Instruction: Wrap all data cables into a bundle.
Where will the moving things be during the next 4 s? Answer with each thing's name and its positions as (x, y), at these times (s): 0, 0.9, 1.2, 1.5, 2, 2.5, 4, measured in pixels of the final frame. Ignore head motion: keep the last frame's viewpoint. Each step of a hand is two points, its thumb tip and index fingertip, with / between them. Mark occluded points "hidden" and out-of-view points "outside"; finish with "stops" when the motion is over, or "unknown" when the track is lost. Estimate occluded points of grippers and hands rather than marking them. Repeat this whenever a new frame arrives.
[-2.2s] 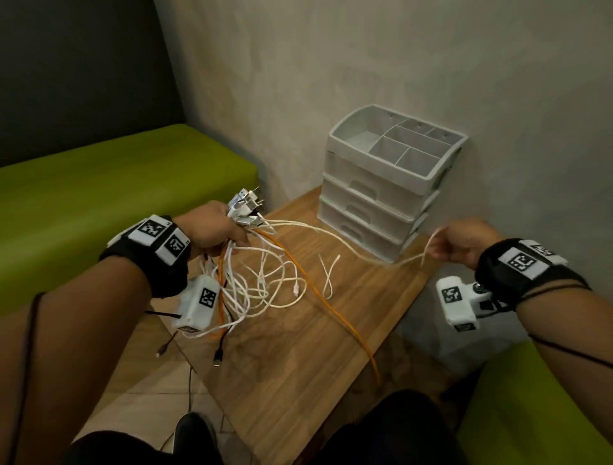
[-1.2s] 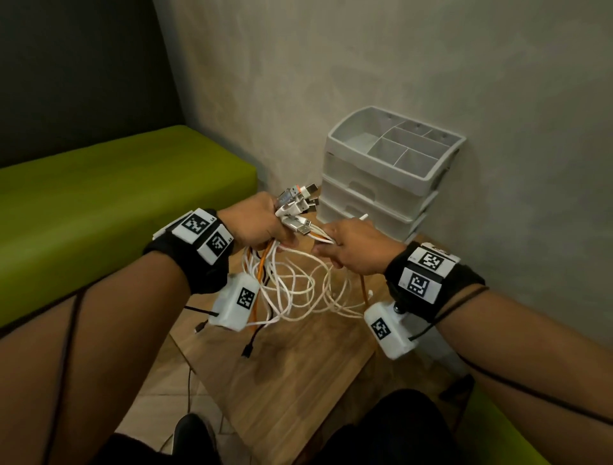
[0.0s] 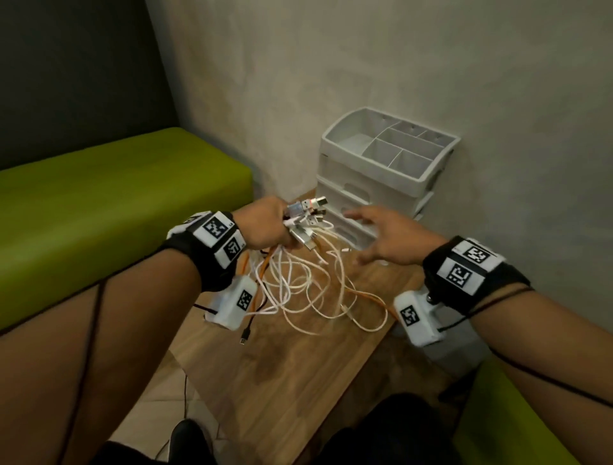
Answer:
bunch of white, orange and black data cables: (302, 264) (314, 281) (341, 281) (345, 280) (340, 279) (333, 281) (337, 278)
left hand: (295, 248)/(287, 245) (304, 209)/(297, 211) (336, 233)/(342, 237) (338, 229)/(352, 222) (349, 235)/(348, 224) (347, 233)/(337, 226) (343, 238)/(337, 230)
right hand: (351, 264)/(345, 215) (421, 271)/(420, 274) (316, 221)/(320, 152) (307, 191)/(312, 190) (308, 199)/(292, 193) (320, 206)/(304, 169) (349, 147)/(330, 139)

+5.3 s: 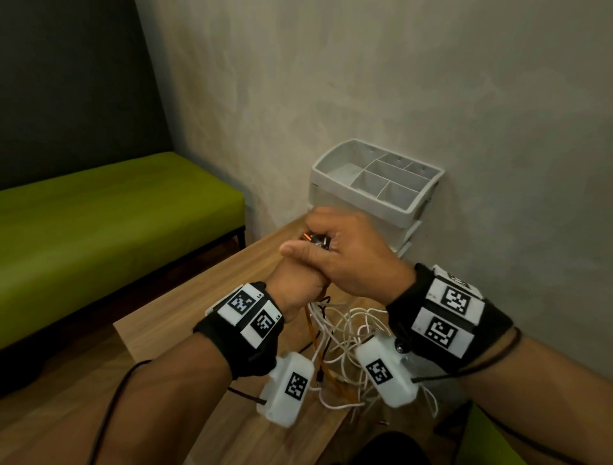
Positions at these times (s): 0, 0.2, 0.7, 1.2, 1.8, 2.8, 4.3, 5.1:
bunch of white, orange and black data cables: (333, 324) (328, 325) (334, 323) (334, 324) (331, 321) (316, 278) (330, 282) (329, 320)
left hand: (332, 268)/(346, 254) (326, 251)/(337, 237) (344, 279)/(335, 267) (345, 280)/(334, 267) (341, 274)/(340, 266) (288, 205)/(266, 235) (356, 298)/(354, 286) (355, 304)/(355, 303)
right hand: (279, 244)/(292, 245) (288, 228)/(303, 241) (313, 240)/(306, 236) (317, 235)/(310, 231) (305, 230)/(281, 220) (311, 289)/(325, 302) (325, 262)/(334, 243) (300, 288)/(308, 274)

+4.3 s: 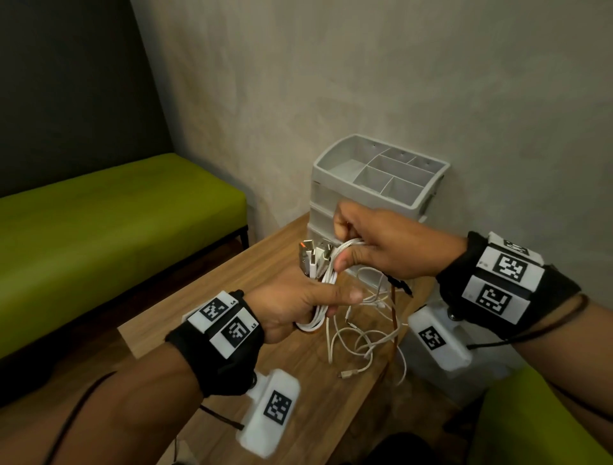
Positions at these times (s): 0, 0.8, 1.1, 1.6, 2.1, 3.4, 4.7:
bunch of white, orange and black data cables: (333, 283) (334, 321) (335, 288) (337, 283) (329, 303) (319, 256) (325, 257)
left hand: (361, 299)/(358, 286) (360, 304)/(359, 303) (363, 306)/(344, 320) (360, 287)/(353, 306) (358, 280)/(362, 267) (320, 221)/(304, 252) (338, 218)/(334, 230)
right hand: (327, 262)/(337, 242) (303, 290)/(311, 274) (307, 268)/(314, 273) (306, 267)/(304, 259) (308, 249)/(315, 250) (337, 239)/(339, 240) (312, 230)/(324, 237)

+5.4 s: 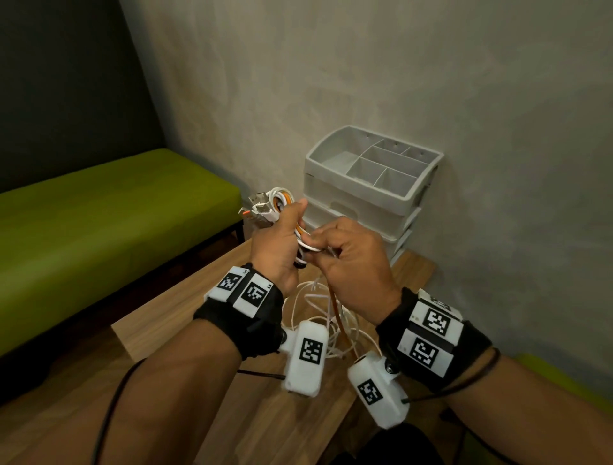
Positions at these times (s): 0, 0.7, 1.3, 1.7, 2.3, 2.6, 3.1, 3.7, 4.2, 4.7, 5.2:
bunch of white, orange and black data cables: (299, 238) (294, 238) (323, 282) (325, 282) (297, 239) (302, 236) (317, 261) (318, 279) (313, 268) (311, 245) (306, 248)
left hand: (307, 204)/(301, 220) (310, 205)/(301, 229) (332, 240)/(338, 248) (350, 255)/(346, 258) (318, 206)/(317, 213) (320, 213)/(334, 226) (236, 220)/(303, 203) (326, 298)/(321, 279) (319, 289)/(313, 286) (327, 249)/(329, 244) (324, 242)/(331, 247)
right hand: (306, 249)/(302, 237) (299, 248)/(311, 246) (275, 236)/(287, 172) (297, 214)/(298, 210) (283, 262)/(282, 235) (293, 274)/(291, 256) (320, 281)/(331, 281) (312, 297)/(323, 285) (309, 291)/(320, 254) (340, 208)/(336, 211) (323, 229)/(328, 228)

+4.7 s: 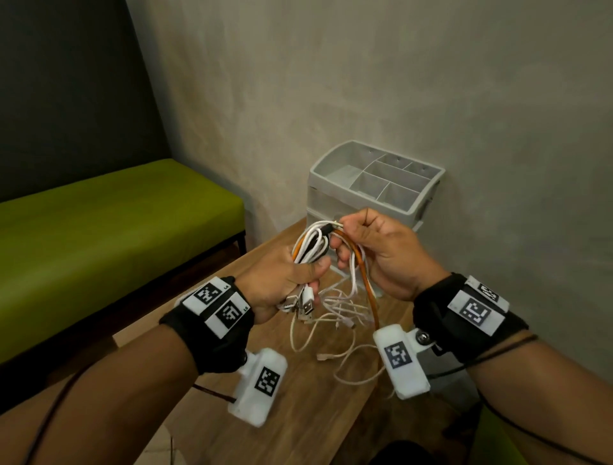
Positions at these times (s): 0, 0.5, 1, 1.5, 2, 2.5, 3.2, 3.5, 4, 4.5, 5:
bunch of white, orange and black data cables: (316, 259) (311, 261) (310, 261) (321, 260) (318, 264) (294, 247) (297, 253) (301, 253) (301, 253) (313, 266) (314, 290)
left hand: (331, 263)/(334, 258) (329, 256)/(336, 261) (339, 277)/(344, 251) (341, 272)/(349, 253) (341, 287)/(343, 271) (326, 248)/(325, 247) (317, 236)/(332, 244) (326, 241)/(338, 240) (327, 245)/(338, 237) (294, 269)/(315, 231) (321, 325)/(332, 239)
right hand: (345, 223)/(340, 226) (328, 243)/(333, 242) (316, 244)/(325, 243) (292, 233)/(297, 218) (297, 219)/(293, 225) (309, 219)/(311, 206) (291, 284)/(283, 261) (293, 288)/(281, 266) (293, 296)/(278, 275) (323, 300)/(321, 290) (309, 302)/(317, 290)

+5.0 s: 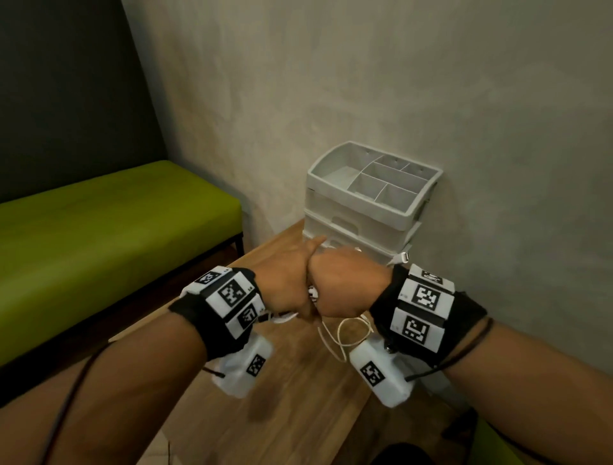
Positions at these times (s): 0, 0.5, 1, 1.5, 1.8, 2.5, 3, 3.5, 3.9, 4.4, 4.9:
bunch of white, orange and black data cables: (312, 292) (311, 279) (298, 266) (295, 253) (299, 254) (299, 253) (304, 254) (297, 234) (280, 234) (284, 239) (260, 231)
left hand: (319, 327)/(330, 241) (318, 307)/(315, 290) (314, 291)/(303, 291) (315, 257)/(307, 258) (320, 241)/(319, 254) (317, 234)/(319, 247) (321, 233)/(326, 229) (325, 230)/(323, 220) (298, 211)/(292, 222) (306, 219)/(322, 227) (269, 193)/(270, 210)
right hand: (307, 305)/(315, 293) (321, 315)/(306, 254) (326, 251)/(327, 253) (335, 226)/(317, 221) (317, 224)/(304, 223) (314, 223)/(306, 227) (313, 230)/(312, 227) (317, 199)/(301, 221) (297, 250)/(289, 248) (278, 255)/(283, 253) (291, 261)/(297, 280)

